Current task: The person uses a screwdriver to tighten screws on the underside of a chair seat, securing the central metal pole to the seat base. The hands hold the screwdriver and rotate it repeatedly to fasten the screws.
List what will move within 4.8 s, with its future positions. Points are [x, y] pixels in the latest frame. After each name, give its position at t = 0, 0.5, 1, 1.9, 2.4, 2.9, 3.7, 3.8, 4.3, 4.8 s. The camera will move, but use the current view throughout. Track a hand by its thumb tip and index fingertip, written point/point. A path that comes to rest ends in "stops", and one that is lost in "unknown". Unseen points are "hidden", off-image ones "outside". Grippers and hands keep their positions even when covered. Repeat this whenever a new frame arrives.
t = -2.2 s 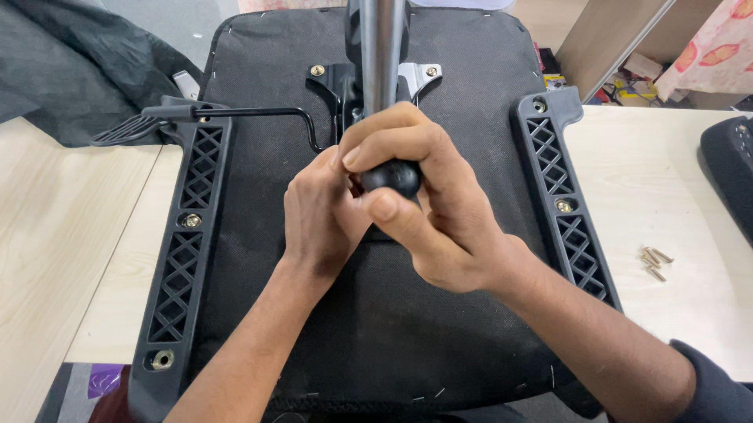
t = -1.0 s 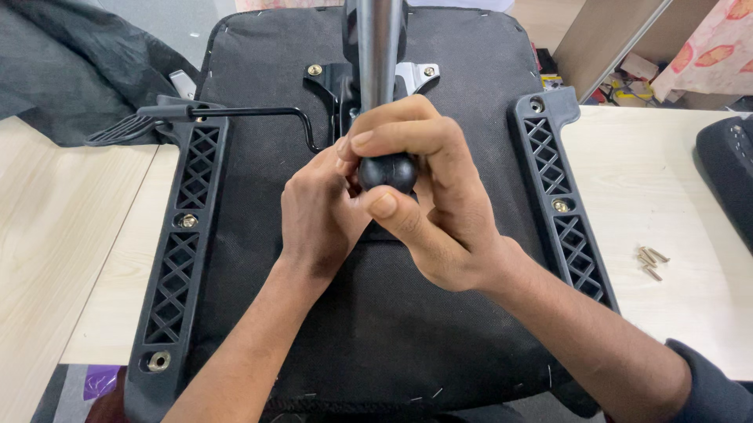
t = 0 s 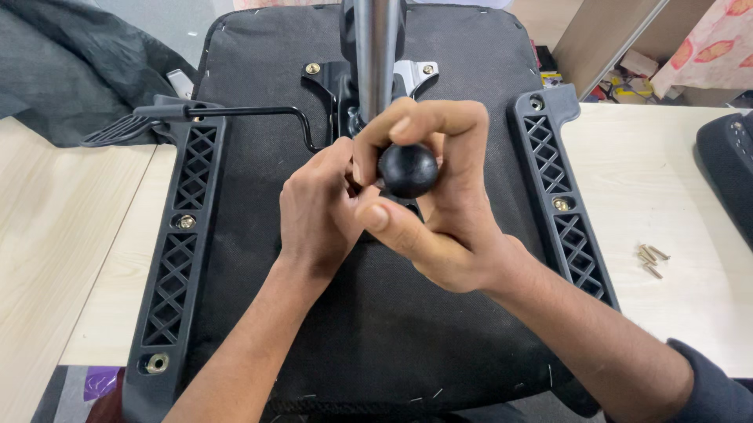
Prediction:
black-handled screwdriver: [406, 172] [400, 168] [388, 167] [399, 179] [403, 169] [403, 167] [411, 175] [431, 160] [518, 94] [531, 76]
left hand: [378, 173]/[357, 179] [369, 173]/[354, 181] [376, 165]/[365, 165] [380, 167]/[360, 176] [375, 173]/[358, 176] [369, 166]/[350, 178] [368, 166]/[356, 174] [381, 173]/[366, 173] [414, 167]/[401, 152] [438, 149]/[432, 133]
right hand: [374, 194]/[385, 142] [394, 189]/[377, 152] [395, 181]/[370, 143] [371, 199]/[403, 148] [377, 196]/[389, 139] [364, 199]/[395, 141] [392, 189]/[386, 163] [409, 171]/[406, 142] [566, 37]/[550, 39] [542, 34]/[540, 42]

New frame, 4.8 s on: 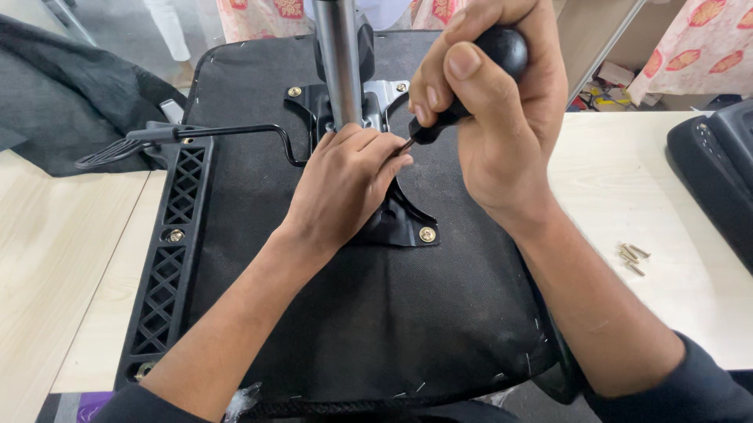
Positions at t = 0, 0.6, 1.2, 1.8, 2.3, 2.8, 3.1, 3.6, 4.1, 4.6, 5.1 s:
black-handled screwdriver: [461, 92] [439, 81] [421, 105] [420, 106] [404, 115] [410, 111] [414, 126] [413, 124] [391, 134] [391, 130] [400, 129]
left hand: [406, 160]/[400, 146] [402, 144]/[386, 133] [399, 145]/[381, 144] [397, 148]/[379, 148] [400, 151]/[385, 145] [398, 149]/[381, 140] [384, 152]/[372, 154] [395, 146]/[374, 153] [389, 153]/[380, 140] [391, 153]/[376, 159] [391, 152]/[374, 149]
right hand: [463, 57]/[465, 64] [398, 86]/[436, 52] [422, 114]/[400, 82] [417, 124]/[405, 91] [422, 142]/[386, 97] [425, 129]/[392, 91] [389, 153]/[404, 105] [389, 149]/[390, 111] [374, 170]/[371, 124] [399, 149]/[367, 116] [383, 155]/[395, 111]

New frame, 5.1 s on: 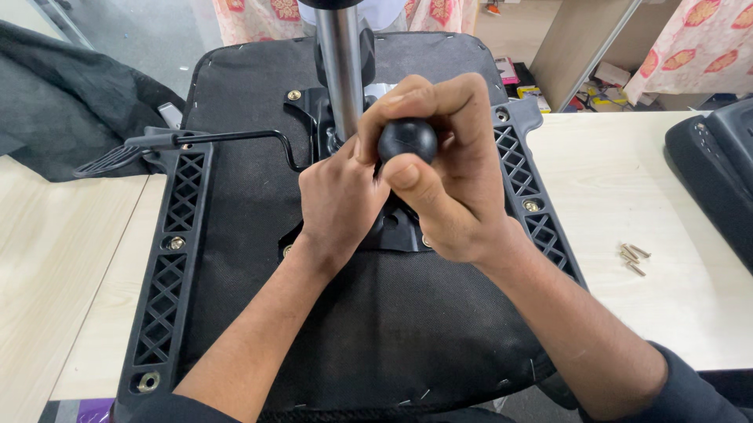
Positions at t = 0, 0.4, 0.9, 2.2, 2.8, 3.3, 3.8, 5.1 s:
black-handled screwdriver: [407, 141] [409, 155] [389, 155] [414, 146] [401, 153] [405, 148] [399, 153] [404, 155]
right hand: [390, 168]/[402, 122] [369, 196]/[406, 116] [394, 189]/[364, 138] [411, 164]/[401, 123] [386, 176]/[375, 138] [410, 164]/[377, 141] [379, 194]/[400, 135] [358, 194]/[402, 124]

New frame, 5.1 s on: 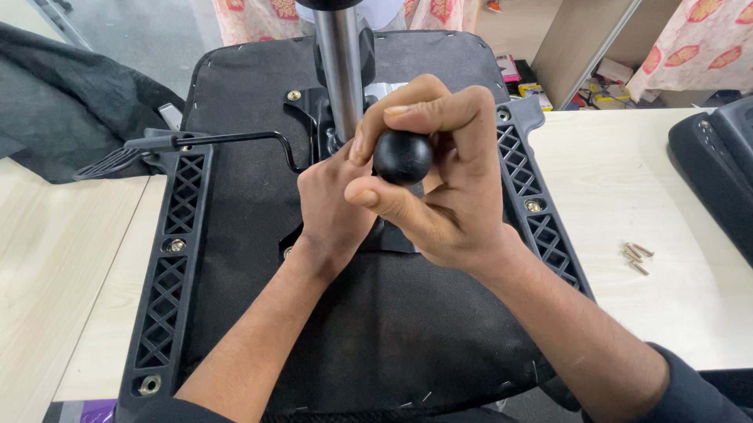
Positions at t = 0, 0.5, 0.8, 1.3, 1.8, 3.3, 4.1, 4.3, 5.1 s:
black-handled screwdriver: [401, 156] [403, 166] [400, 150] [395, 150] [409, 156] [402, 137] [409, 142] [399, 161] [398, 167]
left hand: [391, 158]/[379, 159] [391, 160]/[375, 155] [399, 155]/[379, 156] [382, 165]/[373, 170] [389, 163]/[373, 159] [400, 155]/[376, 150] [394, 159]/[374, 144] [391, 160]/[377, 157] [394, 162]/[374, 165]
right hand: [356, 195]/[399, 126] [364, 192]/[401, 121] [405, 177]/[372, 127] [371, 199]/[374, 121] [369, 199]/[395, 130] [393, 166]/[382, 123] [389, 177]/[385, 125] [376, 197]/[381, 136] [362, 203]/[397, 136]

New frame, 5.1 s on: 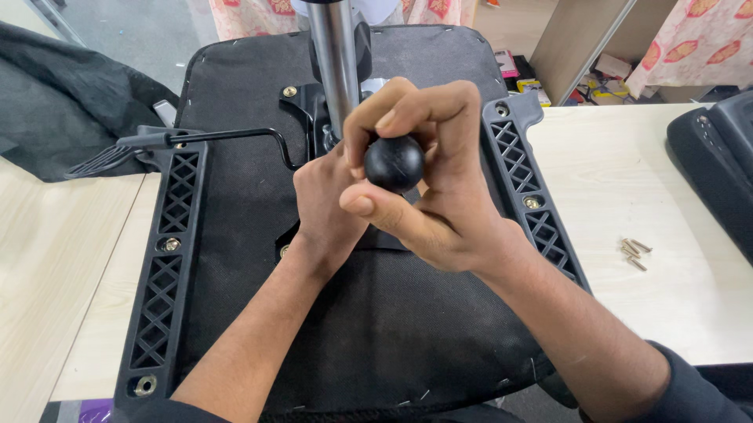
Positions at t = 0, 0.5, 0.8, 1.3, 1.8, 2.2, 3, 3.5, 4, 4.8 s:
black-handled screwdriver: [394, 163] [380, 155] [383, 170] [392, 176] [388, 153] [387, 154] [391, 151] [384, 160] [386, 165] [382, 167]
left hand: [391, 159]/[371, 163] [389, 153]/[373, 158] [397, 164]/[369, 180] [400, 165]/[370, 158] [395, 154]/[373, 155] [394, 155]/[374, 152] [386, 155]/[369, 145] [392, 156]/[372, 149] [397, 163]/[372, 168] [398, 160]/[370, 175]
right hand: [358, 201]/[393, 132] [385, 186]/[356, 135] [347, 208]/[369, 134] [352, 212]/[373, 140] [372, 183]/[362, 145] [382, 188]/[355, 146] [364, 187]/[373, 134] [364, 189]/[375, 135] [344, 195]/[389, 125] [346, 202]/[379, 127]

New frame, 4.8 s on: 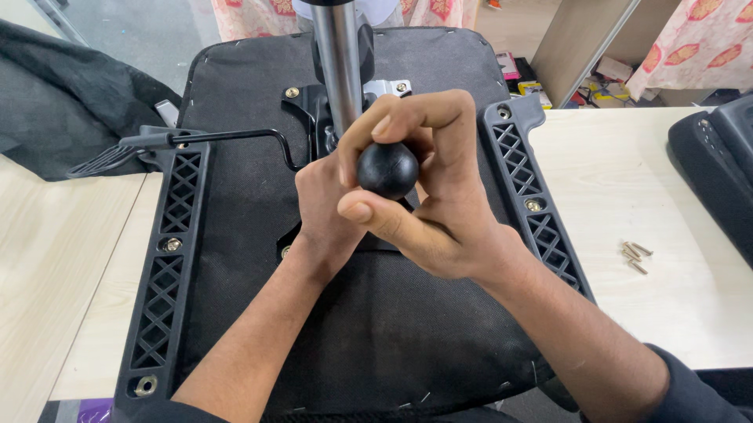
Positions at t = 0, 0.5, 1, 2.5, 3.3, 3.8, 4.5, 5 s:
black-handled screwdriver: [387, 169] [401, 160] [394, 149] [394, 149] [502, 94] [508, 123] [507, 183] [493, 191]
left hand: [401, 162]/[373, 176] [384, 157]/[373, 153] [392, 155]/[375, 154] [396, 152]/[373, 136] [388, 165]/[354, 156] [388, 191]/[362, 182] [445, 257]/[438, 239] [441, 262]/[438, 244]
right hand: [351, 203]/[384, 129] [373, 197]/[383, 132] [377, 185]/[386, 130] [402, 173]/[380, 140] [502, 84]/[535, 48] [493, 137]/[539, 83] [492, 178]/[517, 124] [498, 150]/[513, 122]

